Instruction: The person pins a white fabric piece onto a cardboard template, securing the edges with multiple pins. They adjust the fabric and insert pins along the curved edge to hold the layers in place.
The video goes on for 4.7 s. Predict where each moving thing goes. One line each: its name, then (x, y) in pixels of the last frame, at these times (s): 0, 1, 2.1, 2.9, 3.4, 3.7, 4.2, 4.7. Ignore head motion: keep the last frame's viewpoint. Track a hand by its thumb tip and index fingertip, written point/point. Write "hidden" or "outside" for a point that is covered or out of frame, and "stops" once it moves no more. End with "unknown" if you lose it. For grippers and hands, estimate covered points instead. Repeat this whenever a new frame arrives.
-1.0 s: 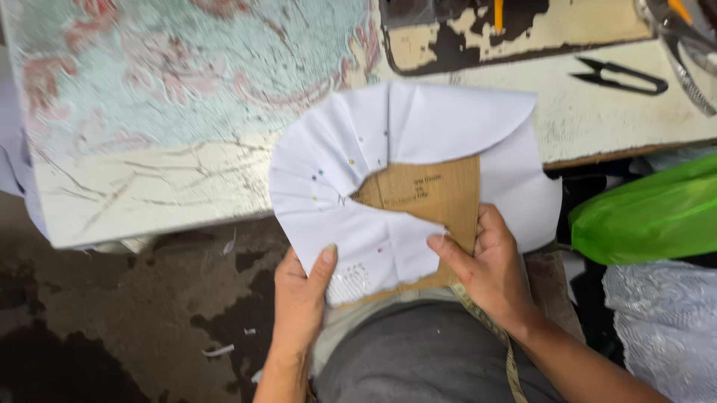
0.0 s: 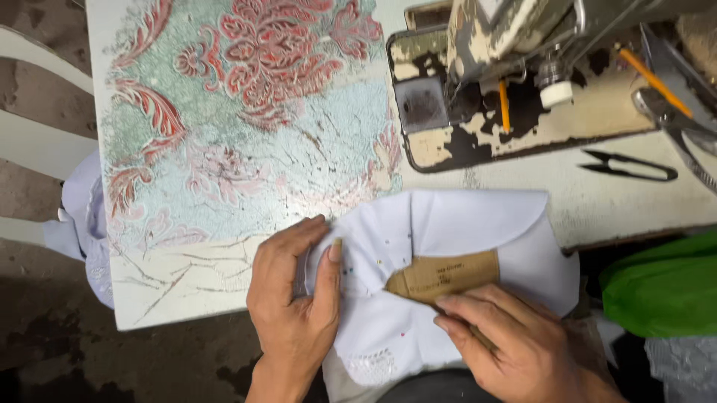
white pleated fabric piece: (387, 241) (392, 240) (393, 246) (402, 239) (411, 239) (407, 237) (396, 231) (395, 236)
brown cardboard template: (454, 278) (415, 286) (462, 299) (496, 289) (500, 293) (500, 286) (498, 286) (490, 291)
left hand: (333, 251)/(326, 232) (363, 221)/(362, 217) (365, 245)/(356, 216) (375, 292)/(360, 242) (389, 291)/(362, 237) (385, 303)/(361, 237) (347, 264)/(335, 220) (349, 255)/(336, 219)
right hand: (440, 318)/(440, 307) (432, 273)/(428, 267) (498, 171)/(502, 181) (413, 307)/(391, 286) (404, 292)/(381, 257) (399, 281)/(374, 257) (404, 283)/(383, 266) (377, 289)/(398, 301)

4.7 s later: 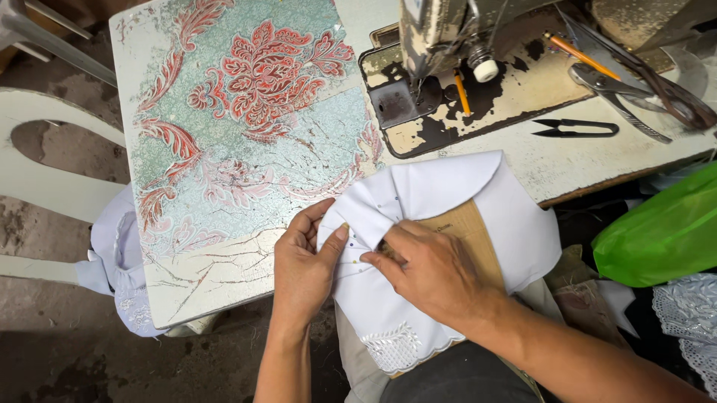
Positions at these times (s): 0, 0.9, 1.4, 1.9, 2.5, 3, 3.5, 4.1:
white pleated fabric piece: (381, 204) (382, 202) (375, 215) (369, 218) (364, 224) (366, 220) (365, 222) (391, 196)
brown cardboard template: (467, 237) (460, 229) (448, 242) (437, 242) (427, 246) (429, 244) (431, 245) (457, 230)
left hand: (345, 227)/(331, 201) (345, 229)/(336, 205) (318, 206)/(332, 199) (310, 208)/(330, 206) (309, 217)/(326, 212) (312, 217)/(327, 210) (316, 218)/(328, 214) (335, 224)/(338, 227)

